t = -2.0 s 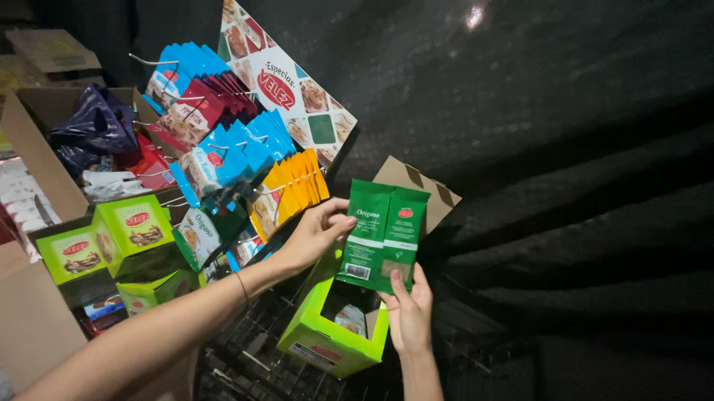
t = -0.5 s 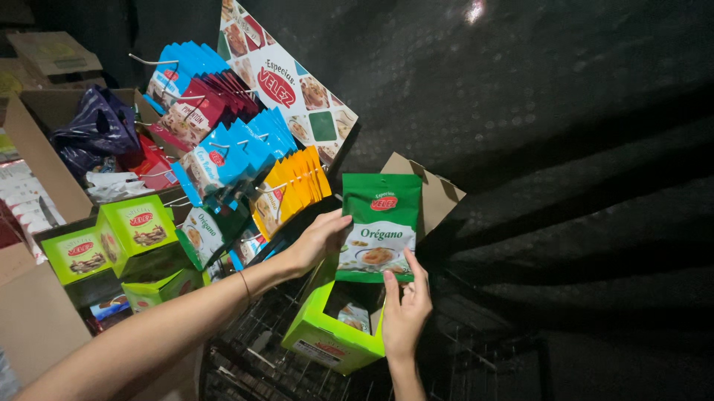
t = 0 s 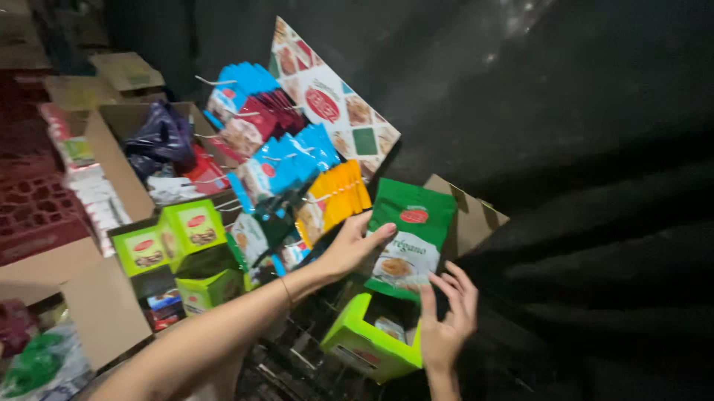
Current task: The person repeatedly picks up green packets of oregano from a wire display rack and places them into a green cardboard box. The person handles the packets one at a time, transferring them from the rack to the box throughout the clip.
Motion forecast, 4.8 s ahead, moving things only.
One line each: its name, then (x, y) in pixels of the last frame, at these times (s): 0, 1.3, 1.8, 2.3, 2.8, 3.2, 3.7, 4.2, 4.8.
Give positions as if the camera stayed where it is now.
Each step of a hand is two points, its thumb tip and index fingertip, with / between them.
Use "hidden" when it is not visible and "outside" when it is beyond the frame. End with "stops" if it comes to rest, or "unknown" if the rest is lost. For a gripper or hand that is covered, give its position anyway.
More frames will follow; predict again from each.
green oregano packet: (408, 239) (199, 285) (227, 244) (233, 242) stops
left hand: (394, 233)/(394, 236) (210, 243)/(219, 243) (238, 210)/(230, 212) (244, 207)/(238, 209) (246, 209)/(237, 213) (248, 208)/(236, 212) (240, 216)/(244, 210) (242, 205)/(237, 206) (251, 206)/(246, 209)
right hand: (429, 292)/(431, 282) (234, 250)/(233, 252) (238, 253)/(242, 228) (240, 262)/(255, 232) (243, 261)/(256, 237) (240, 263)/(252, 236) (239, 260)/(257, 241) (226, 263)/(247, 227) (231, 260)/(258, 234)

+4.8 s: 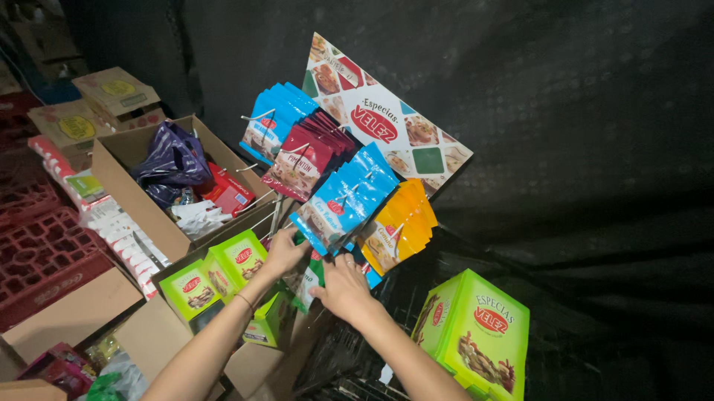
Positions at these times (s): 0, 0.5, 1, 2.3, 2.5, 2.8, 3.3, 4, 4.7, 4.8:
green oregano packet: (307, 278) (318, 278) (305, 264) stops
green oregano packet: hidden hidden hidden hidden hidden hidden (525, 329) (540, 269) (518, 261) (541, 256)
lime green cardboard box with lid: (473, 334) (473, 334) (473, 334) (479, 358) (472, 351) (471, 351) (476, 355) (471, 344) stops
left hand: (325, 243)/(321, 248) (328, 234)/(324, 229) (305, 249)/(291, 230) (522, 297)/(533, 282) (517, 298)/(524, 284) (514, 299)/(519, 287) (525, 286)/(522, 276) (543, 275)/(544, 263) (513, 253)/(511, 241) (520, 257)/(505, 226)
right hand: (314, 300)/(330, 266) (316, 303)/(334, 277) (382, 348)/(378, 335) (505, 364)/(495, 350) (490, 375)/(468, 345) (476, 362)/(469, 351) (553, 320)/(544, 309) (546, 323)/(552, 308) (521, 302)/(533, 294) (540, 303)/(557, 292)

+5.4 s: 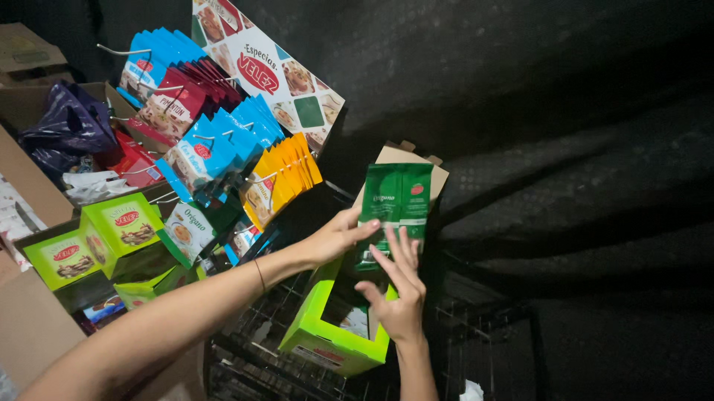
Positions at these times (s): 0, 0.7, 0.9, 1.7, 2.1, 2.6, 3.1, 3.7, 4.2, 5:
green oregano packet: (394, 214) (392, 210) (391, 204) (185, 240) (146, 259) (173, 241) (176, 235) (185, 239) (176, 235) (176, 235)
lime green cardboard box with lid: (340, 316) (340, 316) (340, 316) (340, 316) (340, 316) (340, 316) (340, 316) (340, 316) (340, 316) (354, 305)
left hand: (381, 232)/(397, 218) (369, 216)/(388, 204) (364, 223)/(380, 201) (150, 239)/(124, 176) (142, 233)/(133, 226) (173, 200)/(168, 202) (177, 196)/(176, 195) (194, 191)/(192, 183) (142, 198)/(131, 175) (335, 297)/(345, 280)
right hand: (361, 284)/(376, 252) (404, 262)/(406, 249) (384, 262)/(396, 235) (217, 239)/(211, 225) (158, 231)/(154, 224) (204, 233)/(213, 233) (216, 235)/(214, 249) (208, 232)/(219, 233) (194, 250)/(198, 243) (344, 325)/(343, 322)

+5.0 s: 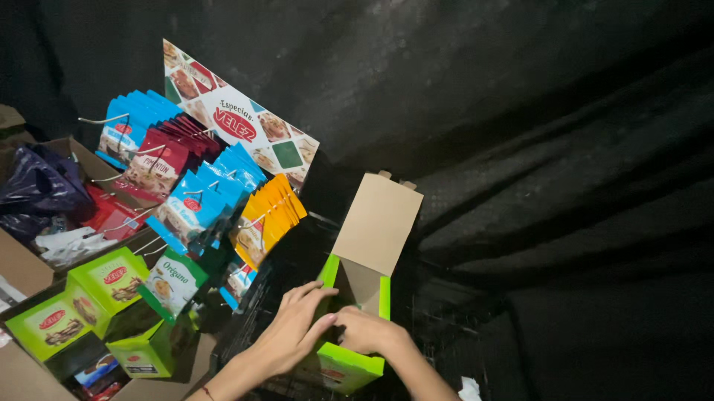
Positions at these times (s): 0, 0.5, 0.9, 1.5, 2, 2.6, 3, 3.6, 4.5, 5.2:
green oregano packet: hidden hidden hidden (380, 283) (363, 252) (366, 253) (397, 234) (380, 243) (372, 243) (373, 245)
left hand: (334, 319)/(340, 302) (336, 322)/(338, 297) (335, 329)/(334, 296) (345, 325)/(334, 284) (361, 280)/(356, 260) (350, 279)/(350, 262) (389, 303)/(374, 252) (368, 282)/(363, 259) (341, 266)/(348, 261) (361, 265)/(355, 259)
right hand: (344, 344)/(342, 341) (345, 331)/(349, 338) (331, 342)/(337, 347) (396, 293)/(401, 276) (386, 272)/(403, 263) (379, 280)/(388, 261) (396, 285)/(411, 265) (374, 298)/(371, 278) (378, 288)/(389, 270) (378, 290)/(388, 276)

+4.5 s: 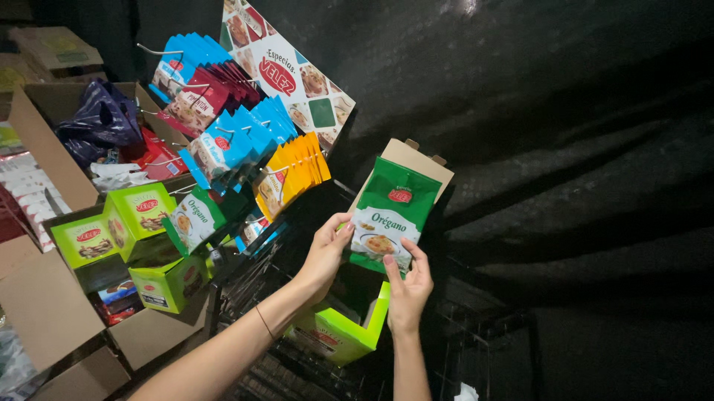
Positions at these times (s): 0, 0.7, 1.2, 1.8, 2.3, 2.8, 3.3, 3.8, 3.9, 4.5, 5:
green oregano packet: (390, 217) (392, 218) (273, 215) (167, 233) (189, 226) (189, 225) (194, 229) (187, 216) stops
left hand: (354, 231)/(362, 229) (373, 231)/(368, 226) (259, 210)/(260, 194) (168, 195)/(163, 194) (194, 182)/(186, 188) (196, 178)/(191, 184) (203, 176)/(204, 178) (173, 168)/(160, 147) (161, 171)/(144, 149) (369, 250)/(373, 240) (396, 269)/(391, 253)
right hand: (387, 263)/(403, 248) (387, 265)/(401, 253) (301, 234)/(299, 210) (188, 217)/(170, 198) (201, 229)/(206, 215) (202, 224)/(213, 218) (196, 232)/(222, 219) (201, 230)/(214, 217) (221, 223)/(221, 207) (366, 287)/(355, 282) (360, 310)/(356, 309)

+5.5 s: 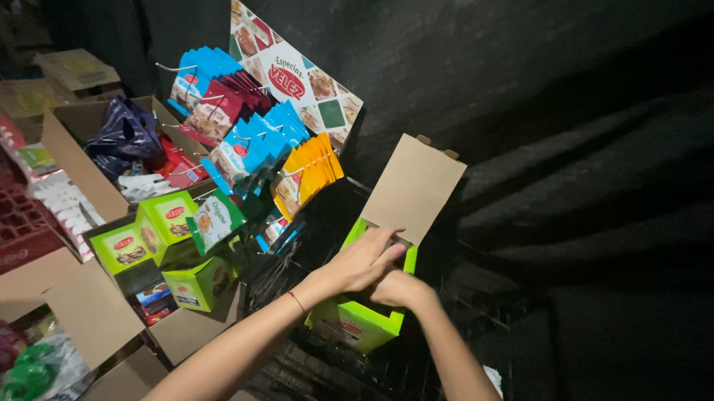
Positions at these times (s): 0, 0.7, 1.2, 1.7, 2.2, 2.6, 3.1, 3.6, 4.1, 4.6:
green oregano packet: hidden (402, 235) (385, 204) (400, 218) (390, 222) (390, 221) (420, 211) (387, 198) (385, 209) (380, 193)
left hand: (407, 249)/(405, 239) (410, 287)/(399, 216) (376, 221)/(376, 218) (390, 246)/(378, 224) (363, 219)/(376, 230) (358, 217)/(371, 237) (398, 249)/(398, 217) (372, 217)/(385, 209) (361, 212)/(376, 209) (359, 210)/(374, 199)
right hand: (372, 300)/(374, 298) (413, 247)/(419, 233) (385, 241)/(411, 219) (411, 238)/(410, 229) (412, 242)/(404, 234) (411, 241)/(403, 232) (430, 248)/(428, 242) (404, 246)/(407, 237) (408, 246)/(413, 238) (406, 244)/(414, 235)

